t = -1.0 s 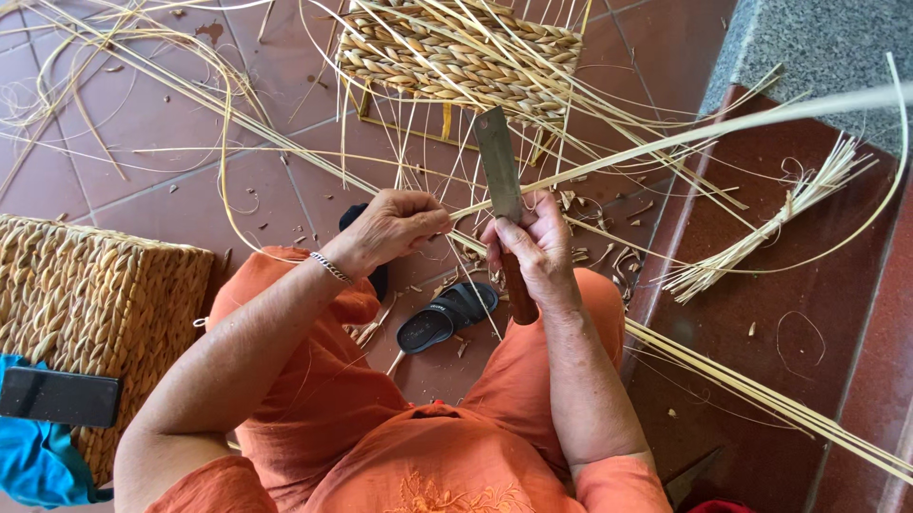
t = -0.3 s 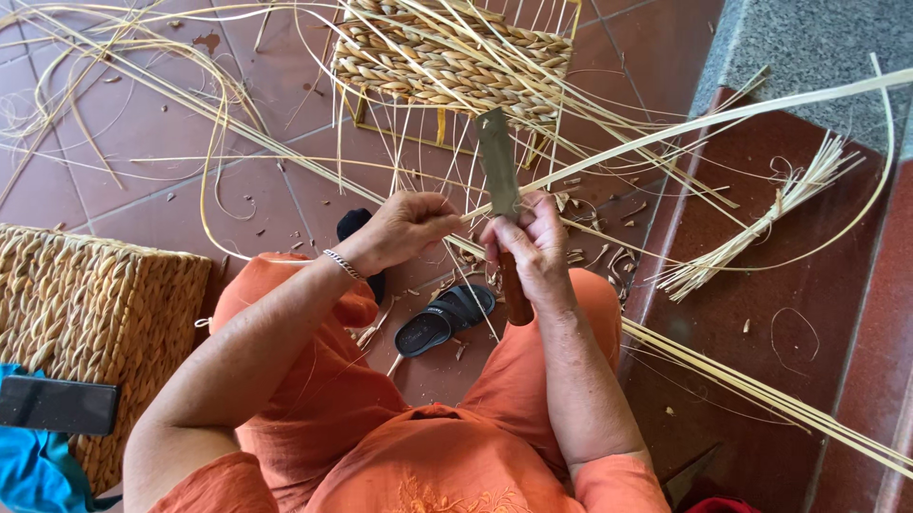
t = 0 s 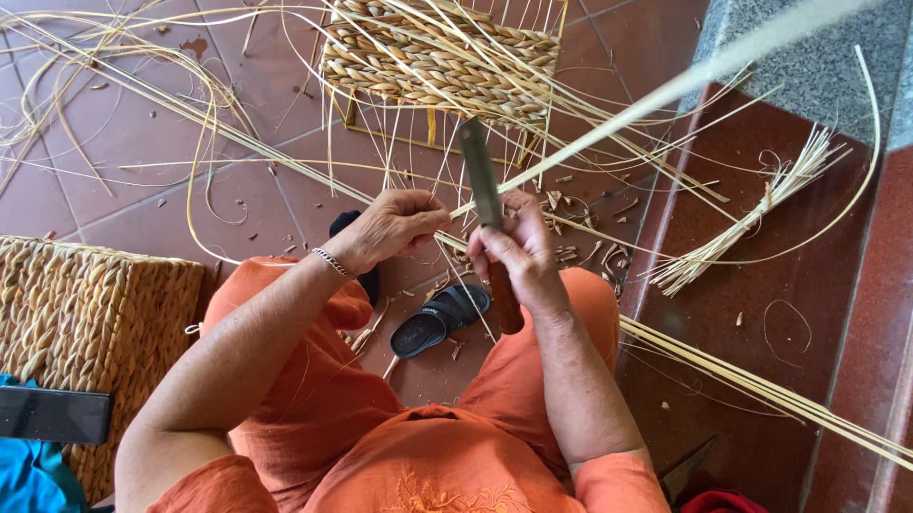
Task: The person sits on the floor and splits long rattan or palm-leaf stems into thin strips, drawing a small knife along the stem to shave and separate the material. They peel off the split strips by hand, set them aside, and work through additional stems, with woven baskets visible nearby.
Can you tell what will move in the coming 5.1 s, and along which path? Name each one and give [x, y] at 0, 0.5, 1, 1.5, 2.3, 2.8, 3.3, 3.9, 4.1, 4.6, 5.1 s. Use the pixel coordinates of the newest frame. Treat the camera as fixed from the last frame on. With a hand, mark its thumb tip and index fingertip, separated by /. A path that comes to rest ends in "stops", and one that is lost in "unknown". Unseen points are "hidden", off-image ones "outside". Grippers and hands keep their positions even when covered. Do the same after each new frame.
wooden-handled knife: [491, 221] [487, 222] [501, 217] [482, 224] [491, 208] [493, 226] [491, 212] [538, 215] [511, 234] [532, 239] [752, 265]
long pale rattan strip: [516, 181] [512, 180] [524, 181] [509, 187] [512, 182] [512, 195] [519, 207] [494, 222] [478, 224] [479, 208] [435, 189]
left hand: [444, 216]/[446, 230] [446, 217]/[447, 232] [444, 223]/[444, 238] [459, 212]/[464, 215] [470, 207]/[466, 220] [466, 212]/[469, 217] [460, 228]/[463, 234] [442, 236]/[446, 246] [454, 234]/[459, 240] [460, 213]/[454, 213] [415, 192]/[407, 188]
right hand: [488, 229]/[495, 200] [487, 229]/[494, 194] [499, 223]/[505, 193] [483, 230]/[490, 201] [484, 225]/[505, 196] [493, 233]/[498, 204] [496, 233]/[496, 221] [535, 222]/[533, 211] [510, 242]/[509, 209] [529, 239]/[522, 205] [782, 256]/[770, 242]

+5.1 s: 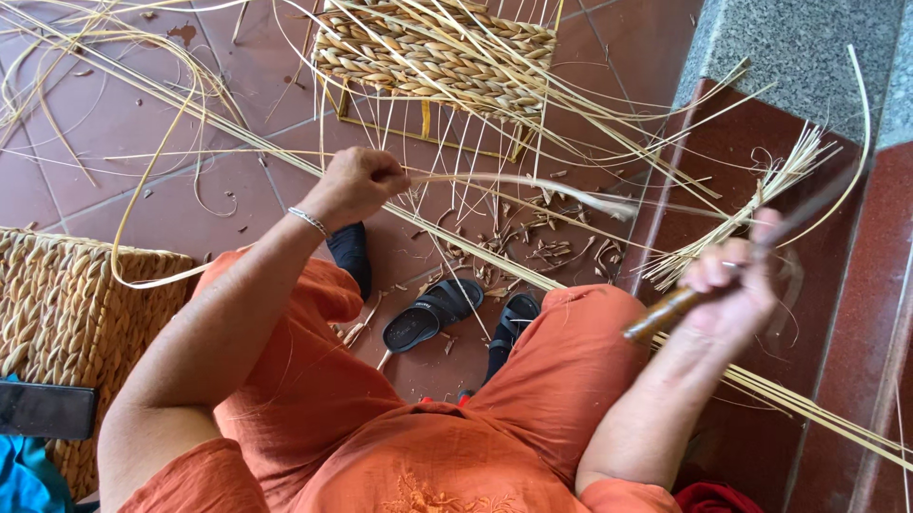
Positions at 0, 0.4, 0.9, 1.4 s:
wooden-handled knife: [742, 256] [829, 363] hidden hidden
long pale rattan strip: [428, 178] [418, 149] [562, 241] [376, 177]
left hand: [408, 181]/[399, 177] [399, 157]/[395, 156] [545, 250]/[552, 238] [304, 174]/[308, 172]
right hand: [771, 248]/[760, 233] [902, 332]/[879, 341] [648, 267]/[627, 217] outside/[908, 325]

